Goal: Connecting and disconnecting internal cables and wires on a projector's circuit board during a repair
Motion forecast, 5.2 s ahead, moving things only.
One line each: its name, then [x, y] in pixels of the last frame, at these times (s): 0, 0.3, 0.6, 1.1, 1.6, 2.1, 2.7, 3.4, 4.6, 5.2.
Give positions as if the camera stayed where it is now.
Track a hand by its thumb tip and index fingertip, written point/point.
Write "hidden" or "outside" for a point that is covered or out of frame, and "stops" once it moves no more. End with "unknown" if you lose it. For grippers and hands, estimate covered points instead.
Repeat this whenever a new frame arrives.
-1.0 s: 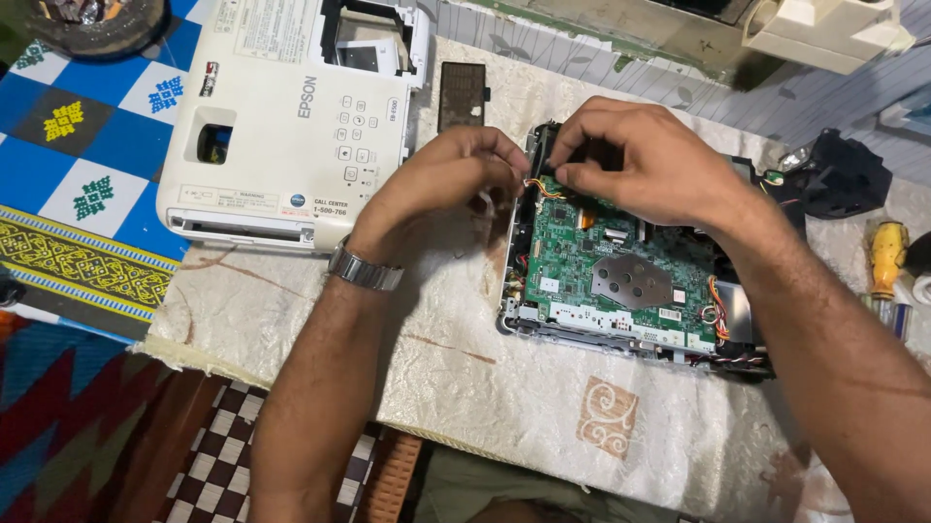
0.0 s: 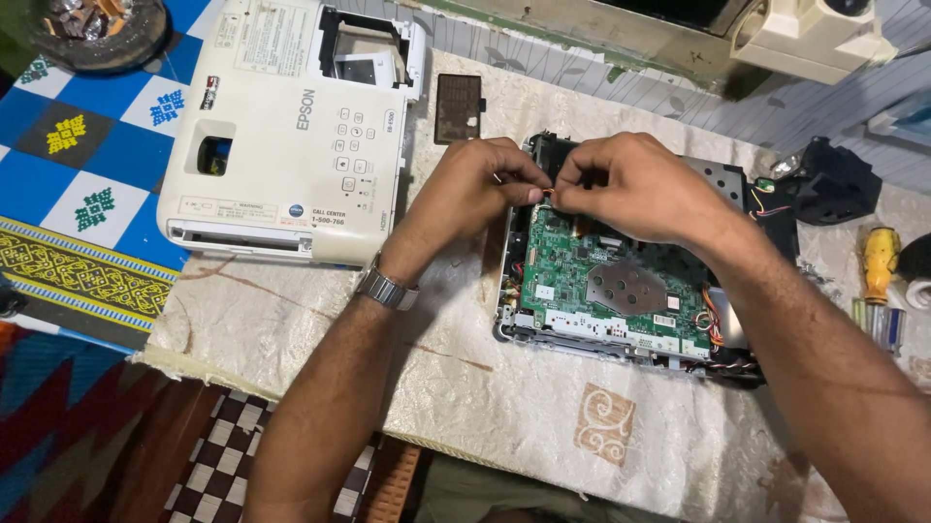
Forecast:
right hand: [557, 206]/[570, 214] [561, 198]/[566, 205] [562, 205]/[564, 212] [563, 204]/[566, 213] [557, 201]/[571, 204] [553, 200]/[564, 212] [547, 201]/[567, 209] [545, 202]/[565, 208] [550, 226]/[563, 199] [548, 227]/[552, 204]

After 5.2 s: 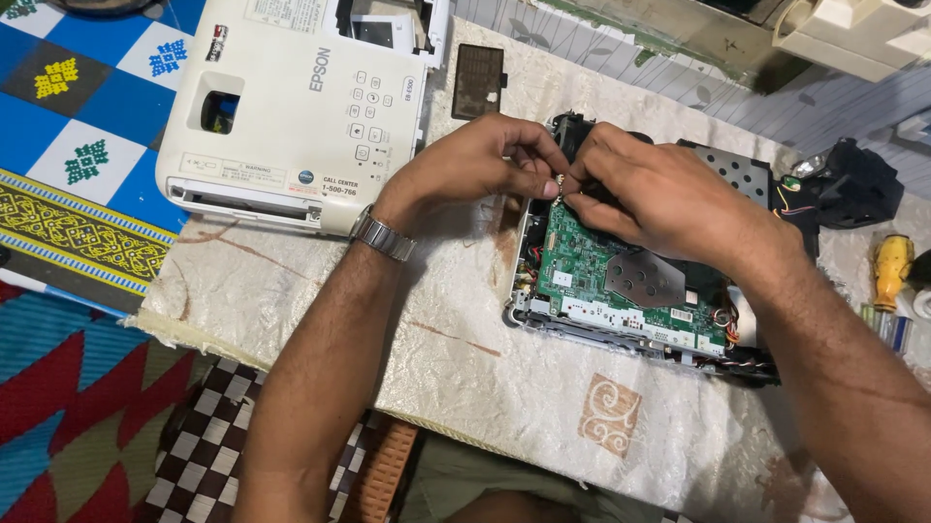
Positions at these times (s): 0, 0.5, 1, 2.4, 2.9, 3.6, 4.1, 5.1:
yellow-orange wire bundle with white connector: [561, 186] [560, 182] [585, 191] [616, 189] stops
left hand: [555, 193]/[567, 179] [557, 196]/[567, 181] [563, 190]/[566, 179] [562, 171]/[552, 171] [608, 192]/[560, 165] [639, 247]/[610, 235] [635, 238]/[623, 226] [689, 253]/[658, 247]
right hand: [572, 212]/[576, 188] [573, 212]/[582, 185] [628, 153]/[634, 147] [711, 271]/[694, 233] [677, 311]/[672, 256] [685, 306]/[661, 285] [752, 282]/[736, 259] outside

